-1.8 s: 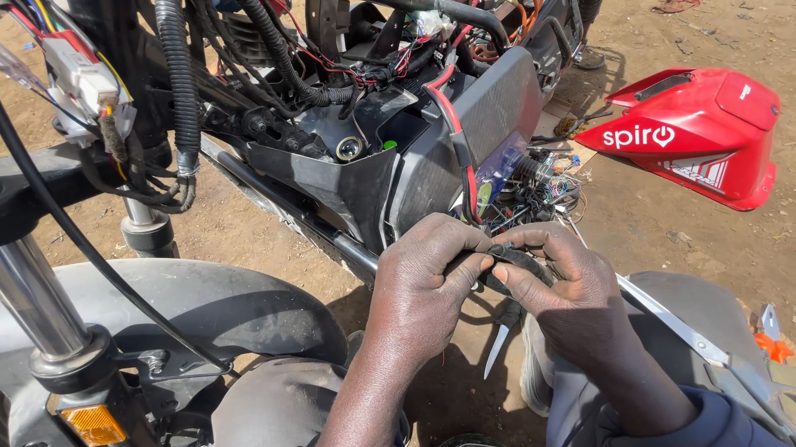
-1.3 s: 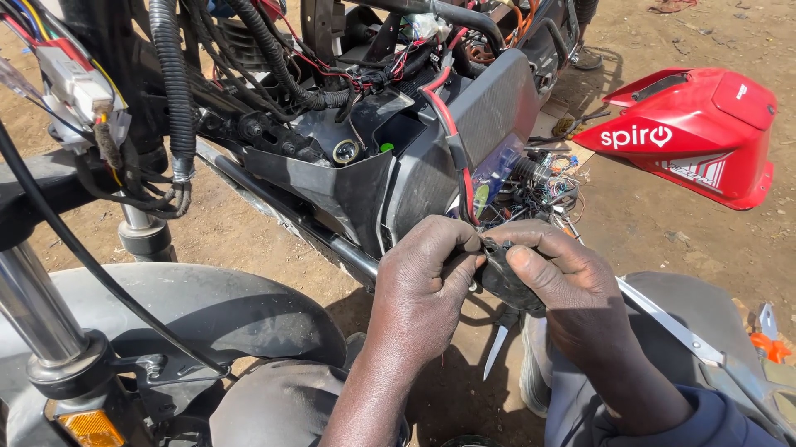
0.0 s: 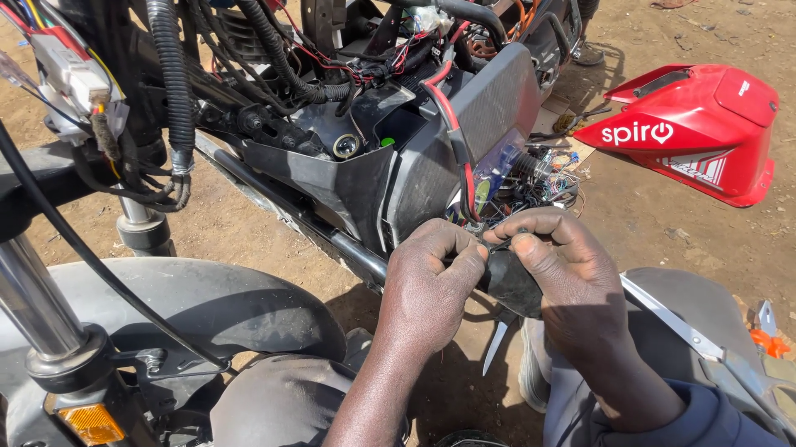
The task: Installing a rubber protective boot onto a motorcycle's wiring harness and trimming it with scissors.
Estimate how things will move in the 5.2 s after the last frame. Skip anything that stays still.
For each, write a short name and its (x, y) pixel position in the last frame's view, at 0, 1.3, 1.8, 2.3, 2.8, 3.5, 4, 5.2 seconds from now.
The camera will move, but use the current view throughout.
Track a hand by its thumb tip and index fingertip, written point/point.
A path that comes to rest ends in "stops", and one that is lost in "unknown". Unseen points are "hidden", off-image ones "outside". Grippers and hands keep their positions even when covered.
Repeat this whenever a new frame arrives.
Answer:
black rubber protective boot: (510, 278) (515, 270) (509, 287) (513, 298) (514, 297) (515, 246) (518, 250) (508, 272)
black zip tie: hidden hidden hidden hidden hidden (535, 215) (535, 220) (505, 229)
left hand: (479, 250)/(467, 274) (477, 247)/(484, 251) (499, 260)/(502, 241) (483, 249)/(494, 249) (483, 252)/(492, 247) (514, 264)/(509, 236) (523, 263)/(521, 218) (480, 255)/(481, 264)
right hand: (518, 240)/(505, 237) (494, 257)/(490, 246) (508, 257)/(505, 252) (507, 256)/(503, 253) (508, 256)/(505, 253) (533, 251)/(530, 230) (539, 254)/(539, 233) (514, 257)/(509, 244)

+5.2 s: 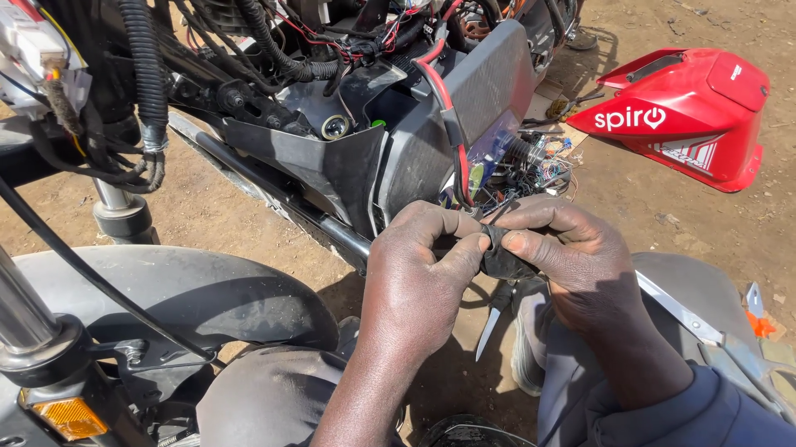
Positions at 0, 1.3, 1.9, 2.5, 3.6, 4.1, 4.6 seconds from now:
black rubber protective boot: (502, 257) (506, 268) (506, 265) (511, 266) (510, 268) (502, 255) (514, 277)
left hand: (474, 239)/(475, 249) (479, 250)/(472, 241) (475, 243)/(478, 249) (482, 249)/(496, 251) (488, 242)/(497, 245) (478, 238)/(482, 244) (498, 247)/(509, 248)
right hand: (508, 241)/(504, 228) (502, 242)/(497, 236) (505, 240)/(502, 236) (518, 240)/(516, 242) (512, 239)/(506, 241) (501, 243)/(496, 239) (521, 247)/(508, 245)

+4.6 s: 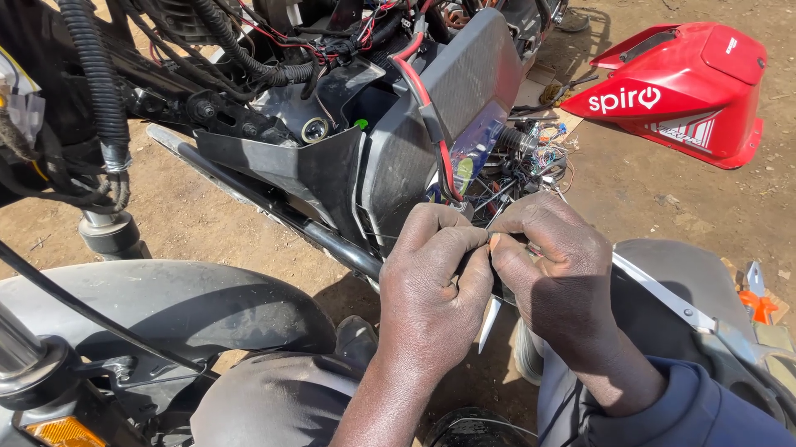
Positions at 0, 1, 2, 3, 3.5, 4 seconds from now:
black rubber protective boot: (498, 273) (500, 256) (469, 296) (514, 380) (506, 382) (503, 390)
large grey-handled scissors: (694, 317) (694, 317) (694, 317) (638, 330) (644, 317) (638, 331)
black zip tie: hidden hidden (480, 209) (615, 291) (614, 274) (612, 280)
left hand: (479, 245)/(490, 244) (486, 247)/(485, 243) (465, 225)/(468, 215) (564, 295)/(567, 289) (560, 322)/(568, 296) (562, 335)/(567, 303)
right hand: (504, 242)/(491, 241) (519, 241)/(491, 225) (603, 313)/(587, 282) (669, 431)/(665, 314) (675, 391)/(657, 273) (656, 406)/(656, 293)

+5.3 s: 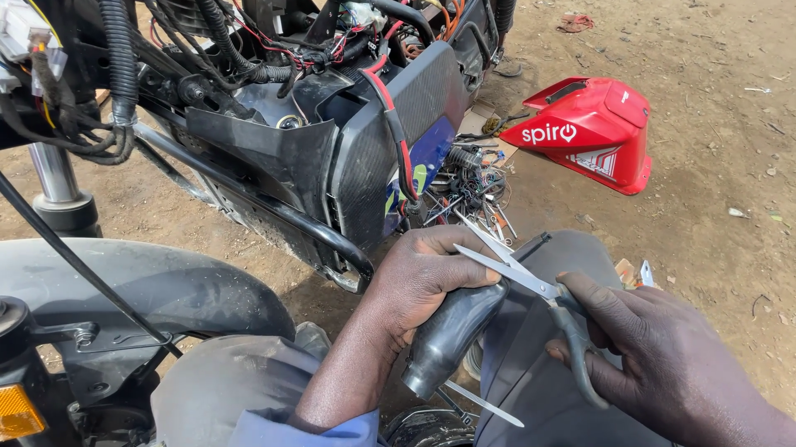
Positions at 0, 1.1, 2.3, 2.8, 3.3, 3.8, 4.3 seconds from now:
black rubber protective boot: (450, 334) (447, 251) (462, 216) (435, 225) (432, 229) (428, 233) (428, 236)
large grey-handled scissors: (551, 293) (596, 301) (586, 274) stops
black zip tie: (532, 246) (493, 205) (425, 189) (410, 227) (395, 201) (440, 180) (441, 184)
left hand: (492, 280)/(499, 266) (469, 235)/(439, 172) (390, 210)/(383, 166) (393, 213)/(417, 207) (395, 217)/(380, 230) (386, 219)/(374, 229) (393, 221)/(382, 234)
right hand: (553, 353)/(568, 314) (627, 340)/(628, 294) (477, 205)/(437, 164) (445, 213)/(398, 188) (422, 229)/(407, 205) (416, 234)/(400, 209) (413, 235)/(399, 206)

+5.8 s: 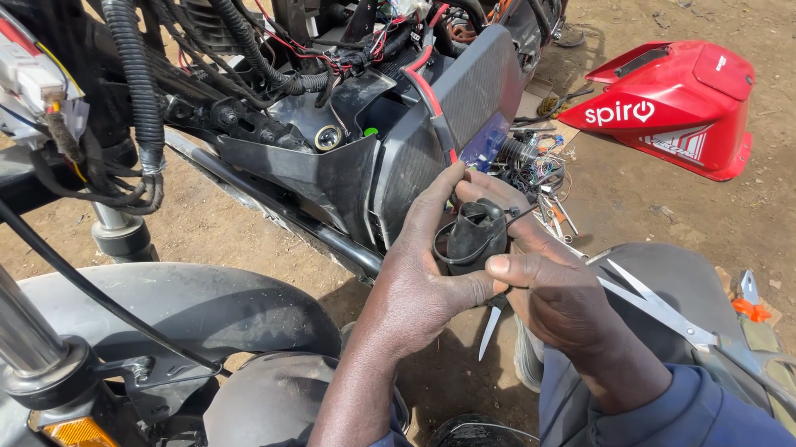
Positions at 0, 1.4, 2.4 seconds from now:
black zip tie: (520, 214) (521, 198) (508, 202)
left hand: (497, 276)/(461, 166) (494, 258)/(475, 219) (502, 251)/(478, 209)
right hand: (499, 263)/(462, 189) (558, 202)/(566, 185) (534, 206)/(527, 184)

